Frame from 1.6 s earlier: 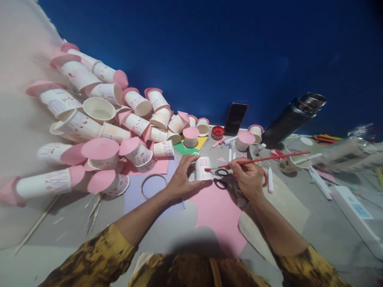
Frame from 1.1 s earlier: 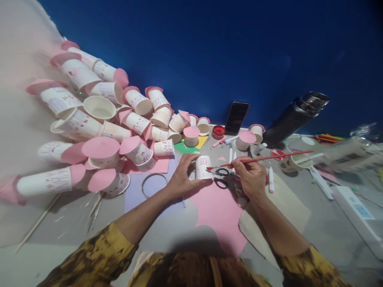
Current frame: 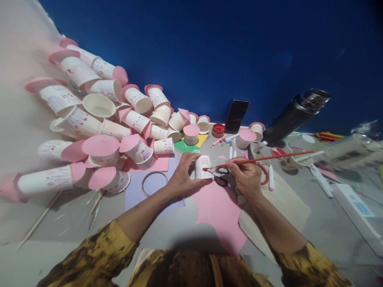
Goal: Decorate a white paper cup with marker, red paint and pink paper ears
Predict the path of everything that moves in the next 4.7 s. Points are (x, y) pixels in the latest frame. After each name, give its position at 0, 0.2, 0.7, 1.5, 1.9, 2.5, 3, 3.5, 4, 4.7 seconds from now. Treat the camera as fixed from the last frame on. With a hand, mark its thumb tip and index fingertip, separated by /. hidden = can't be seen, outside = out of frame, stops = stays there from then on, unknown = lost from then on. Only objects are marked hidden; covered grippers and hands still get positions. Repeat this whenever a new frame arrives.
white paper cup with painted decoration: (203, 167) (203, 167) (203, 167) (204, 166) (203, 167) (202, 166) (202, 166) (203, 164) (205, 163) (210, 175)
long red paintbrush: (260, 160) (264, 160) (265, 160) (267, 159) (265, 159) (265, 160) (263, 163) (270, 158) (254, 172) (234, 189)
left hand: (210, 181)/(203, 155) (210, 181)/(203, 155) (210, 181)/(203, 156) (210, 182)/(203, 155) (211, 181)/(203, 156) (210, 180)/(202, 156) (209, 180)/(202, 156) (208, 178)/(201, 154) (204, 175)/(199, 151) (208, 188)/(209, 157)
right hand: (227, 161)/(227, 165) (230, 160)/(229, 164) (230, 160)/(229, 165) (234, 158)/(233, 163) (232, 160)/(231, 164) (234, 159)/(233, 163) (229, 163)/(227, 167) (239, 156)/(239, 161) unknown

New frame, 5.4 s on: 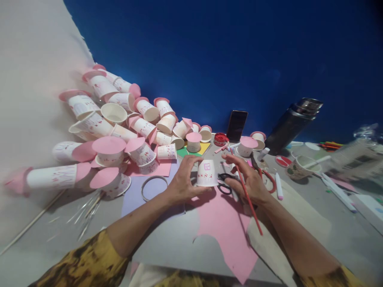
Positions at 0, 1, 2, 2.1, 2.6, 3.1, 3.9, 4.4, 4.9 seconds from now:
long red paintbrush: (245, 190) (273, 165) (273, 167) (272, 166) (273, 166) (278, 164) (281, 163) (286, 161) (251, 133)
left hand: (208, 186)/(205, 161) (209, 186)/(206, 161) (208, 187)/(206, 162) (208, 187)/(206, 162) (208, 186)/(206, 161) (205, 185)/(206, 161) (205, 184)/(204, 161) (203, 181)/(202, 159) (204, 179)/(200, 158)
right hand: (226, 178)/(225, 157) (240, 165)/(239, 169) (235, 166)/(235, 171) (237, 165)/(237, 170) (237, 165)/(237, 170) (243, 162)/(242, 167) (244, 162)/(243, 166) (250, 156)/(247, 161) unknown

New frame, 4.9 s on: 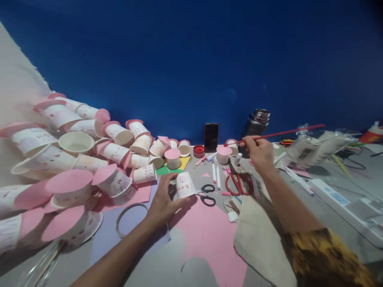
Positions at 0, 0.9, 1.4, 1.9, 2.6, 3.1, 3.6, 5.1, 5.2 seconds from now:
white paper cup with painted decoration: (185, 186) (182, 185) (188, 185) (198, 191) (197, 190) (191, 186) (187, 193) (182, 179) (183, 179)
long red paintbrush: (221, 145) (198, 127) stops
left hand: (186, 197)/(180, 176) (183, 195)/(177, 174) (187, 199)/(182, 175) (194, 208)/(192, 180) (192, 203)/(188, 176) (189, 192)/(183, 173) (187, 194)/(186, 175) (183, 178)/(177, 168) (184, 179)/(178, 168)

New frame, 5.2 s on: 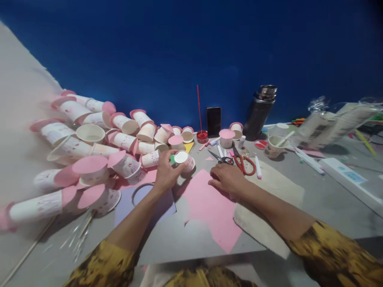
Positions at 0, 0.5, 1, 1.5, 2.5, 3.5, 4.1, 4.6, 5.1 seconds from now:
metal bangle ring: (144, 197) (144, 197) (144, 197) (144, 197) (157, 197) (197, 193) (195, 192) stops
left hand: (185, 162)/(180, 153) (192, 164)/(189, 150) (222, 241)/(215, 206) (218, 240)/(213, 215) (162, 202)/(152, 180) (203, 231)/(196, 209) (203, 230)/(197, 208) (205, 229)/(197, 205) (200, 228)/(195, 207)
right hand: (208, 182)/(213, 178) (209, 184)/(212, 181) (213, 175)/(214, 176) (215, 177)/(216, 179) (211, 191)/(209, 189) (212, 195)/(211, 194) (211, 193)/(205, 191) stops

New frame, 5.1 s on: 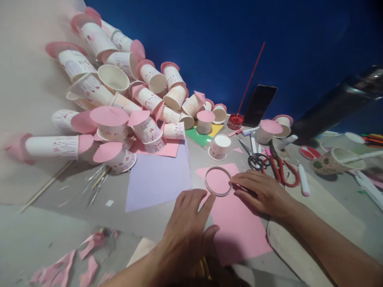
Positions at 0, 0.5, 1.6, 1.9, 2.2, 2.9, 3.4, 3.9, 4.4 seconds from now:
black-handled scissors: (254, 159) (254, 159) (254, 159) (251, 155) (242, 159) stops
white marker with purple end: hidden (259, 152) (259, 152) (259, 152) (259, 152) (259, 152) (219, 156) (221, 140) (199, 160)
left hand: (217, 222)/(215, 198) (228, 221)/(226, 196) (220, 215)/(226, 196) (222, 215)/(226, 195) (225, 216)/(226, 196) (230, 220)/(226, 196) (233, 224)/(225, 195) (236, 227)/(226, 195) (235, 227)/(225, 195)
right hand: (237, 190)/(231, 183) (293, 148)/(287, 149) (289, 160)/(289, 168) (262, 157)/(262, 160) (285, 148)/(279, 153) (261, 158)/(256, 159) (215, 152)/(225, 158) (214, 140)/(221, 144) (194, 158)/(206, 162)

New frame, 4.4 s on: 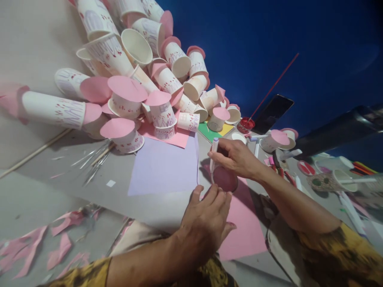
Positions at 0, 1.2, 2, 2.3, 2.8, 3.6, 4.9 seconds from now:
metal bangle ring: (225, 179) (227, 179) (233, 182) (233, 182) (232, 181) (181, 149) (170, 155)
white marker with purple end: (214, 155) (257, 171) (234, 216) (220, 215) (273, 235) (273, 193) (261, 181)
left hand: (236, 225)/(231, 194) (232, 216)/(232, 189) (213, 188)/(235, 164) (217, 187)/(239, 166) (223, 188)/(229, 190) (173, 159)/(187, 147) (207, 180)/(192, 188)
right hand: (209, 152)/(220, 158) (254, 169)/(252, 174) (233, 215)/(226, 209) (222, 210)/(215, 205) (266, 234)/(257, 223) (274, 201)/(267, 188) (254, 191)/(255, 175)

